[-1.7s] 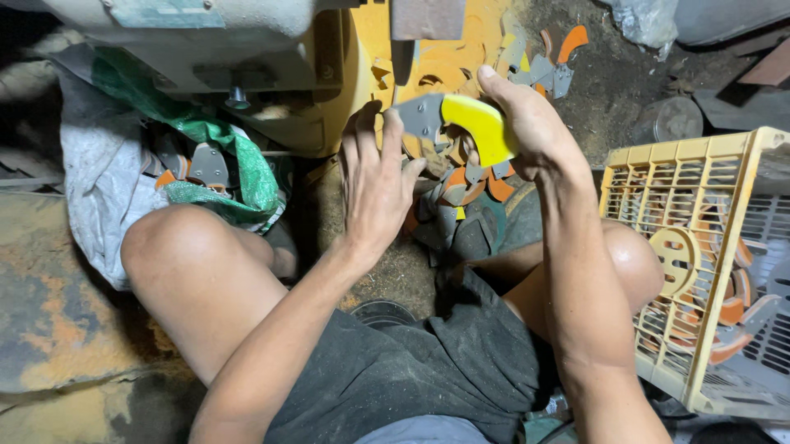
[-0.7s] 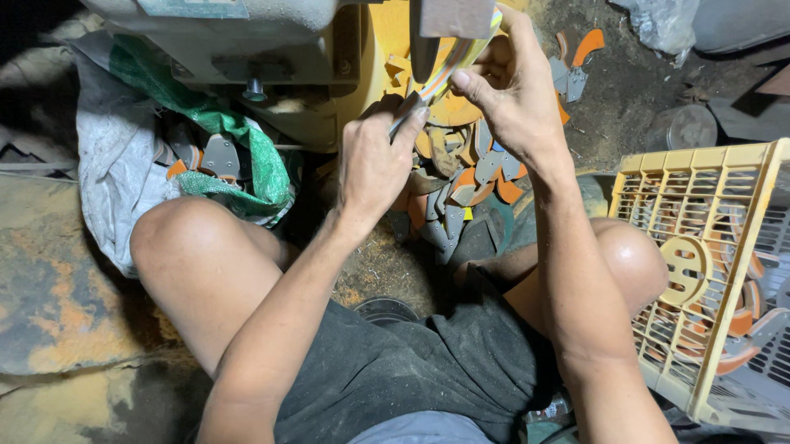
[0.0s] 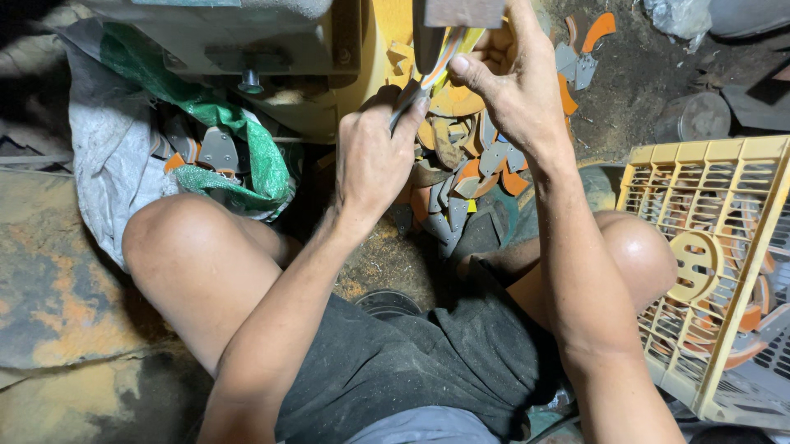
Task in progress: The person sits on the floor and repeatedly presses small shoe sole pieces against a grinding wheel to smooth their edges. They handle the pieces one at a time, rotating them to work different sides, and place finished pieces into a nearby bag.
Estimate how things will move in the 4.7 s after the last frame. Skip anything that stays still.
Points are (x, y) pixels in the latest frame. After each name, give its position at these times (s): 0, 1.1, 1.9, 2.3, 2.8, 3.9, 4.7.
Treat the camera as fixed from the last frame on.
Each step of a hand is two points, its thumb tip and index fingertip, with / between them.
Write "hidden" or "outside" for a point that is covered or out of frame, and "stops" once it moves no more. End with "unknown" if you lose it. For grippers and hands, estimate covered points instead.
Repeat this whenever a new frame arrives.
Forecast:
yellow and gray curved sole piece: (438, 70) (425, 85) (416, 96) (423, 114) (445, 95) (434, 88) (419, 97)
left hand: (421, 100)/(408, 126) (406, 121)/(395, 129) (392, 131)/(385, 136) (404, 182)/(399, 149) (415, 115)/(414, 114) (395, 99)/(400, 101) (380, 94)/(384, 95)
right hand: (446, 64)/outside (431, 85)/(445, 45) (419, 102)/(428, 66) (437, 126)/(448, 81) (462, 88)/(475, 15) (442, 80)/(469, 10) (426, 97)/(459, 40)

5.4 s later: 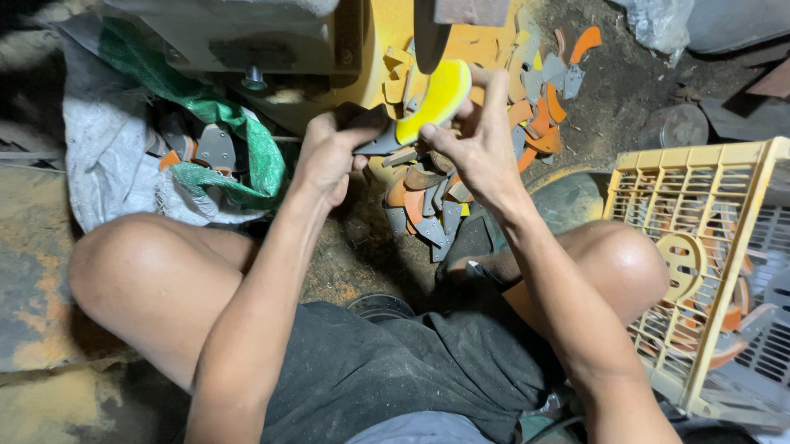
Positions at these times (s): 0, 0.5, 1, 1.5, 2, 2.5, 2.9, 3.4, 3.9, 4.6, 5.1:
yellow and gray curved sole piece: (416, 121) (423, 122) (118, 121) (164, 172) stops
orange and gray curved sole piece: hidden hidden (376, 177) (376, 177) (368, 182) (461, 147) (489, 119) (505, 89) (501, 94) (473, 118) (467, 100)
left hand: (380, 127)/(382, 118) (379, 131)/(371, 100) (65, 115)/(12, 60) (387, 181)/(377, 185) (364, 188)/(363, 187) (432, 186)/(447, 176) (486, 155)/(494, 167) (498, 127)/(511, 129) (493, 135)/(507, 142) (451, 162)/(458, 132) (487, 131)/(485, 139)
right hand: (426, 126)/(459, 80) (445, 121)/(457, 92) (386, 204)/(397, 185) (437, 167)/(448, 146) (468, 166)/(469, 143) (484, 92)/(453, 87) (466, 74)/(454, 59) (462, 48)/(456, 34) (456, 58)/(452, 49) (471, 84)/(468, 76) (454, 92)/(448, 53)

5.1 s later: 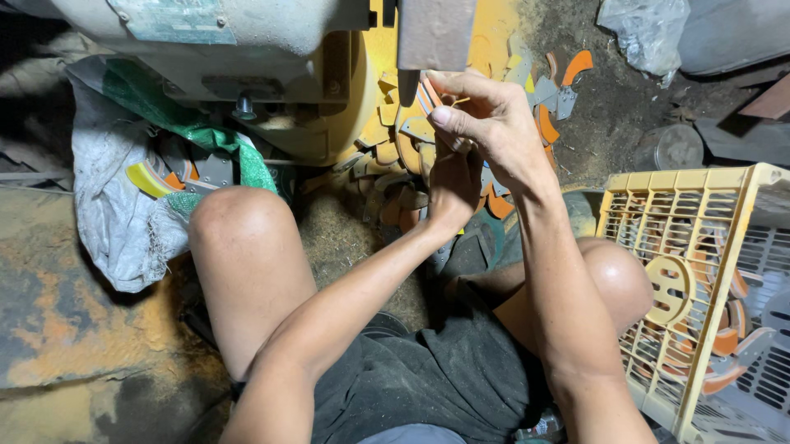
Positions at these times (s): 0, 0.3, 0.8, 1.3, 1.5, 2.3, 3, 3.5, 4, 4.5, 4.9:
orange and gray curved sole piece: (444, 126) (448, 129) (449, 130) (440, 132) (436, 133) (431, 119) (432, 105) (445, 102) (443, 157) (456, 94) (447, 79)
left hand: (476, 150)/(476, 157) (487, 156)/(474, 142) (472, 194)/(473, 200) (467, 183)/(455, 204) (458, 182)/(448, 204) (446, 167)/(436, 184) (444, 143)/(438, 168) (422, 146)/(417, 142) (396, 164)/(385, 132) (449, 130)/(457, 129) (431, 104)/(445, 110)
right hand: (435, 117)/(430, 79) (445, 100)/(431, 80) (442, 102)/(433, 79) (439, 107)/(435, 73) (437, 106)/(432, 72) (436, 90)/(437, 60) (449, 77)/(447, 48) (468, 80)/(466, 44) (490, 171)/(462, 143) (483, 69)/(471, 85) (476, 68)/(463, 75)

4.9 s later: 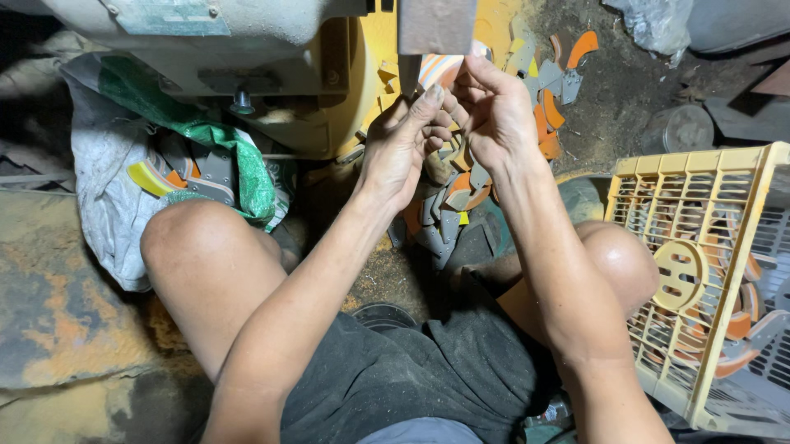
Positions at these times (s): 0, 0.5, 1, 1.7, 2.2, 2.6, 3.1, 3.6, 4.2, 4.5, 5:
orange and gray curved sole piece: (444, 69) (455, 61) (459, 53) (442, 66) (435, 78) (429, 91) (428, 93) (440, 109) (458, 139) (444, 113) (429, 92)
left hand: (429, 96)/(444, 101) (433, 91)/(446, 95) (430, 93)/(447, 93) (432, 102)/(449, 90) (437, 108)/(455, 99) (439, 118)/(457, 114) (442, 137)/(460, 134) (466, 178)/(466, 168) (439, 182)/(424, 134) (420, 149)/(404, 148) (407, 125)/(394, 150)
right hand: (475, 57)/(462, 65) (473, 46)/(462, 62) (460, 36)/(472, 65) (445, 50)/(448, 53) (432, 68)/(434, 52) (423, 77)/(421, 58) (423, 99)/(425, 79) (447, 120)/(451, 122) (502, 60)/(464, 130) (531, 49)/(457, 95) (438, 92)/(460, 40)

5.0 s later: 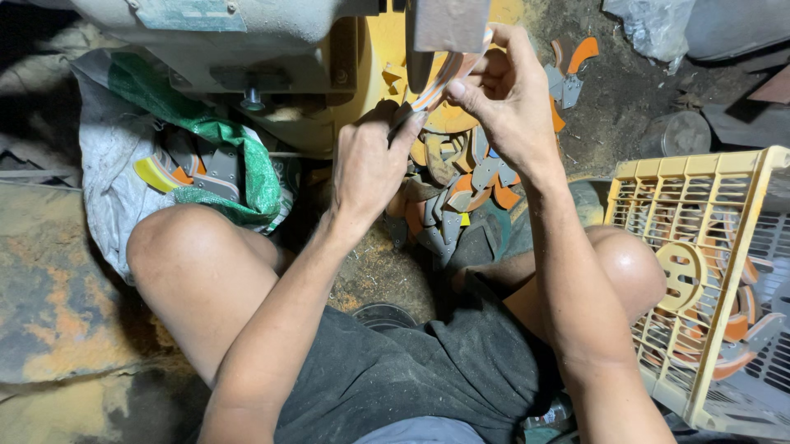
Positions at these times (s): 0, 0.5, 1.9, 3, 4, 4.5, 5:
orange and gray curved sole piece: (439, 84) (438, 80) (424, 92) (414, 109) (438, 118) (439, 98) (435, 97)
left hand: (417, 117)/(402, 142) (420, 108)/(409, 123) (405, 118)/(393, 125) (395, 129)/(383, 128) (413, 138)/(408, 136) (417, 111)/(414, 102) (414, 101)/(417, 102)
right hand: (449, 84)/(472, 33) (449, 74)/(470, 30) (433, 88)/(446, 44) (421, 105)/(432, 82) (451, 106)/(463, 73) (459, 88)/(467, 17) (452, 79)/(465, 24)

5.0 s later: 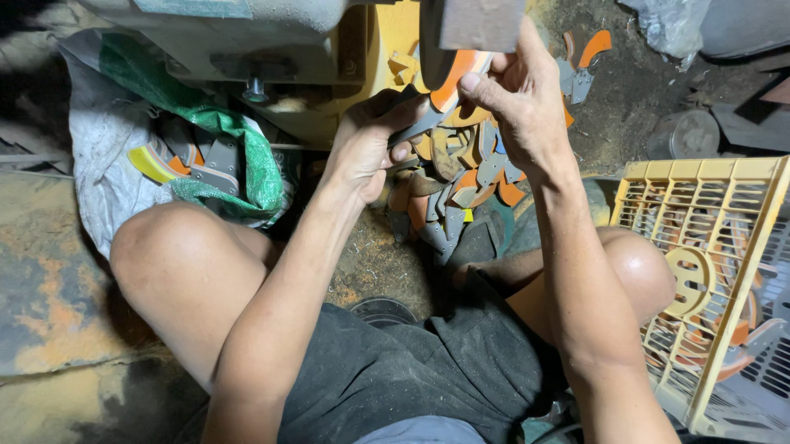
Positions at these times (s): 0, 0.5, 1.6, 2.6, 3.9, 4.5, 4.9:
orange and gray curved sole piece: (442, 96) (437, 99) (424, 112) (442, 106) (420, 114) (407, 141) (424, 121)
left hand: (420, 100)/(422, 100) (408, 102)/(408, 92) (390, 109)/(393, 105) (410, 116)/(406, 108) (385, 108)/(382, 105) (381, 134)/(368, 111) (390, 120)/(380, 98)
right hand: (461, 79)/(476, 21) (452, 87)/(481, 22) (432, 113)/(471, 52) (461, 105)/(483, 32) (430, 114)/(464, 56) (441, 142)/(446, 122) (463, 108)/(471, 71)

